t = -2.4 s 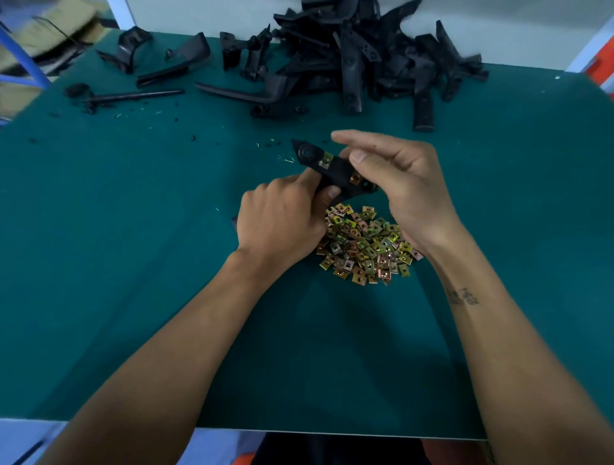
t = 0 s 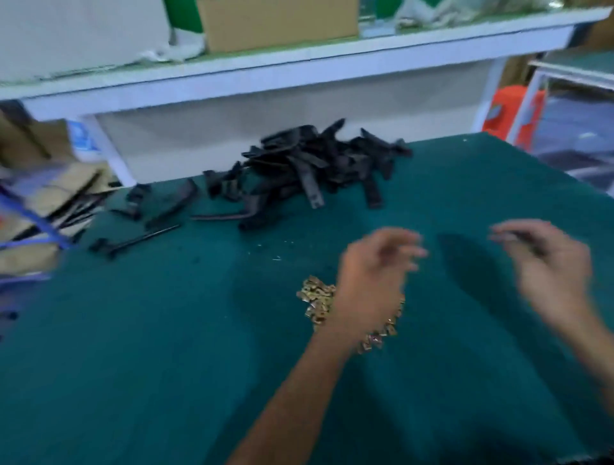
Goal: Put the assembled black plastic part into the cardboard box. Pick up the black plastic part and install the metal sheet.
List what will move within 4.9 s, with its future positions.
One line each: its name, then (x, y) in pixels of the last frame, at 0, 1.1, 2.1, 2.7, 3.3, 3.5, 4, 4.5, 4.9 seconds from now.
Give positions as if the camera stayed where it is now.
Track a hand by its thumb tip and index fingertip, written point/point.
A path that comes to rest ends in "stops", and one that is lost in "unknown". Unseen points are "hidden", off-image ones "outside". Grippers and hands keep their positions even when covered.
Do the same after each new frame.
black plastic handle part: (307, 178) (251, 243) (271, 269) (277, 267) (289, 263) (290, 259) (318, 271) (298, 270) (314, 278)
brass-colored metal clip: hidden hidden hidden hidden hidden (326, 263) (355, 250) stops
left hand: (397, 255)/(411, 246) (275, 236)/(265, 218) (262, 254)/(282, 261) (267, 260)/(284, 272) (285, 259)/(296, 282) (297, 264)/(300, 286) (332, 284)/(321, 300) (322, 278)/(295, 304) (335, 290)/(299, 308)
right hand: (504, 235)/(497, 226) (299, 262)/(297, 277) (306, 278)/(308, 276) (302, 280)/(303, 273) (314, 274)/(322, 271) (326, 265)/(328, 260) (355, 259)/(354, 244) (353, 263)/(351, 255) (354, 255)/(353, 250)

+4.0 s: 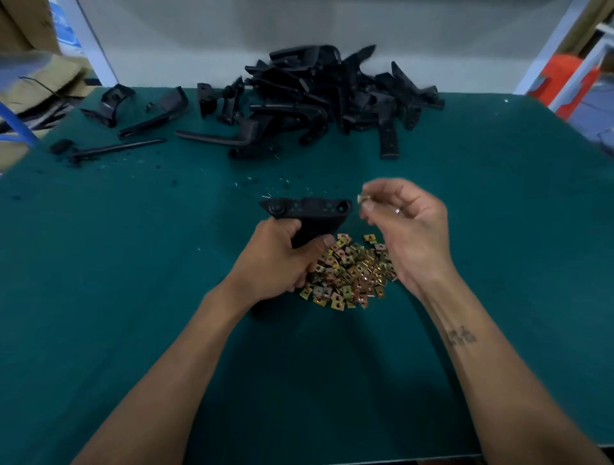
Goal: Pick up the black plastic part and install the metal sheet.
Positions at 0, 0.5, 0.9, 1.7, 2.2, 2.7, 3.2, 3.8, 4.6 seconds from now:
black plastic handle part: (315, 219) (295, 214) (311, 227) (321, 232) (319, 230) (322, 233) (325, 234) stops
brass-colored metal clip: (363, 199) (357, 208) (358, 202) (350, 212) (341, 223) (358, 197) (358, 205) (350, 222) (349, 221)
left hand: (328, 234)/(312, 250) (318, 225)/(282, 250) (330, 242)/(286, 255) (339, 241)/(302, 256) (338, 241)/(301, 252) (342, 242)/(303, 251) (345, 244)/(305, 253) (345, 249)/(307, 253) (344, 247)/(306, 258)
right hand: (361, 210)/(363, 192) (357, 215)/(357, 205) (361, 206)/(362, 198) (353, 210)/(353, 202) (342, 219)/(341, 215) (360, 204)/(359, 194) (361, 210)/(365, 181) (352, 222)/(341, 203) (349, 219)/(354, 194)

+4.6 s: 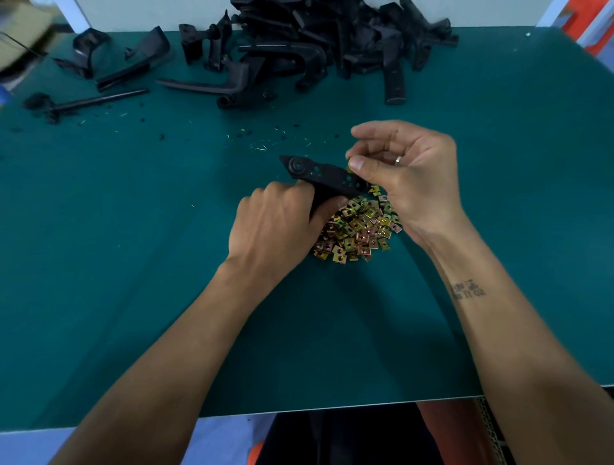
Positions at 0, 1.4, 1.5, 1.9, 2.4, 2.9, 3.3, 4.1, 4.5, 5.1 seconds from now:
black plastic handle part: (324, 183) (324, 183) (322, 181) (321, 181) (322, 182) (321, 179) (320, 178) (327, 184) (331, 191) (333, 194)
brass-colored metal clip: (350, 167) (351, 184) (348, 182) (346, 183) (348, 180) (345, 176) (345, 175) (353, 183) hidden hidden
brass-colored metal clip: hidden hidden hidden hidden hidden (374, 157) (361, 161) (360, 147) (331, 165) (331, 170)
left hand: (345, 196)/(304, 210) (345, 194)/(307, 206) (343, 189)/(305, 205) (343, 190)/(306, 198) (344, 195)/(304, 211) (343, 194)/(304, 208) (343, 192)/(303, 208) (347, 200)/(307, 207) (351, 205)/(312, 208) (353, 206)/(313, 209)
right hand: (350, 165)/(355, 135) (396, 121)/(363, 136) (397, 124)/(362, 144) (390, 130)/(356, 165) (373, 189)/(372, 184) (370, 160)/(370, 154) (361, 165)/(366, 153) (367, 147)/(355, 146) (334, 163)/(323, 152) (333, 166)/(334, 160)

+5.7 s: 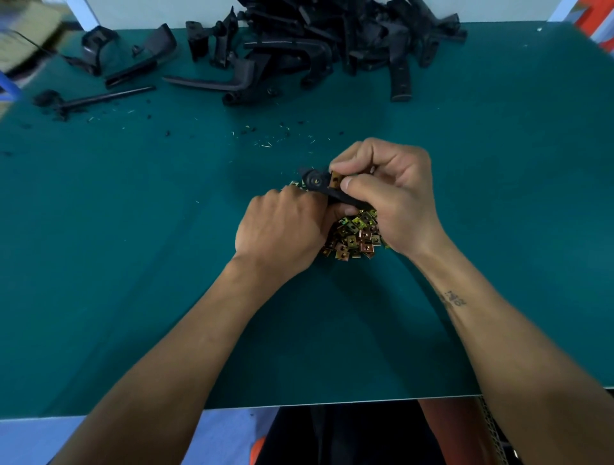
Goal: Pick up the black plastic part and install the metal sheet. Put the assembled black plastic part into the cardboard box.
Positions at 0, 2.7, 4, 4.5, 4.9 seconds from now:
black plastic handle part: (400, 65) (400, 65) (376, 70) (239, 121) (203, 137)
left hand: (355, 202)/(316, 217) (465, 170)/(479, 174) (313, 159)/(331, 159) (224, 104)/(251, 100) (240, 117)/(222, 150)
right hand: (343, 181)/(340, 177) (441, 166)/(440, 147) (396, 111)/(397, 131) (298, 180)/(305, 185) (374, 140)/(375, 155)

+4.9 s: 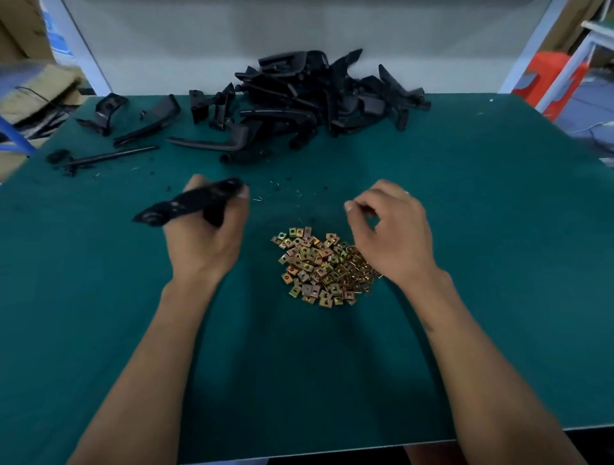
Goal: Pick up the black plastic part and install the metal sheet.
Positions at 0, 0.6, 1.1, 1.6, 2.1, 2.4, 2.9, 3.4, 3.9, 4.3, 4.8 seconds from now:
black plastic handle part: (203, 203) (292, 223) (304, 225) (302, 225) (304, 224) (304, 224) (303, 224) (304, 222) stops
brass-colored metal clip: hidden hidden hidden (351, 202) (342, 199) (346, 197) (339, 203) (329, 200) (334, 204) (326, 211) (325, 211)
left hand: (235, 184)/(219, 210) (309, 226)/(281, 227) (321, 237)/(293, 232) (318, 236)/(286, 238) (320, 235)/(291, 235) (318, 234)/(291, 234) (318, 233)/(290, 233) (318, 235)/(290, 232) (319, 235)/(289, 234) (312, 229)/(285, 229) (314, 228)/(284, 229)
right hand: (352, 200)/(354, 212) (330, 236)/(335, 237) (330, 239)/(328, 231) (353, 204)/(354, 201) (343, 206)/(337, 196) (344, 204)/(347, 194) (336, 218)/(337, 196) (333, 206)/(330, 204) (335, 209)/(327, 198) (326, 213)/(334, 206) (325, 212)/(329, 207)

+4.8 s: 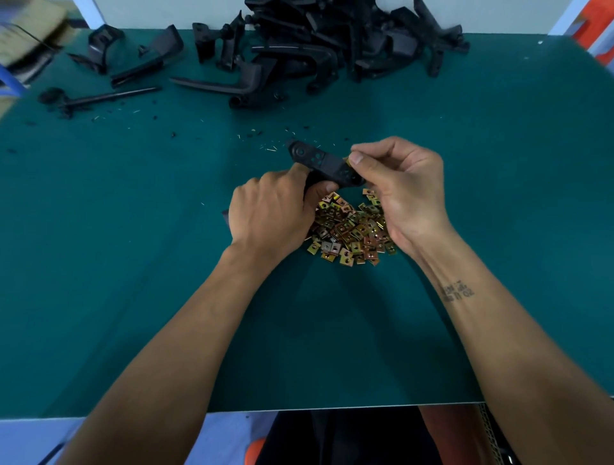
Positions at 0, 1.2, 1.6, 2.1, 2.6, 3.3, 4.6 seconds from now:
black plastic handle part: (323, 169) (324, 169) (321, 164) (319, 165) (329, 173) (333, 179) (330, 182)
brass-colored metal clip: (350, 159) (346, 173) (343, 164) (342, 165) (352, 175) hidden hidden
brass-colored metal clip: hidden hidden hidden hidden (369, 148) (337, 150) (334, 163)
left hand: (336, 179)/(302, 181) (334, 177)/(302, 186) (332, 173)/(299, 186) (334, 176)/(301, 186) (340, 185)/(312, 184) (345, 192)/(317, 191) (344, 189)/(309, 206)
right hand: (349, 162)/(356, 154) (364, 177)/(345, 172) (389, 166)/(371, 156) (367, 187)/(366, 184) (367, 157)/(368, 145) (340, 157)/(345, 148) (337, 166)/(341, 168)

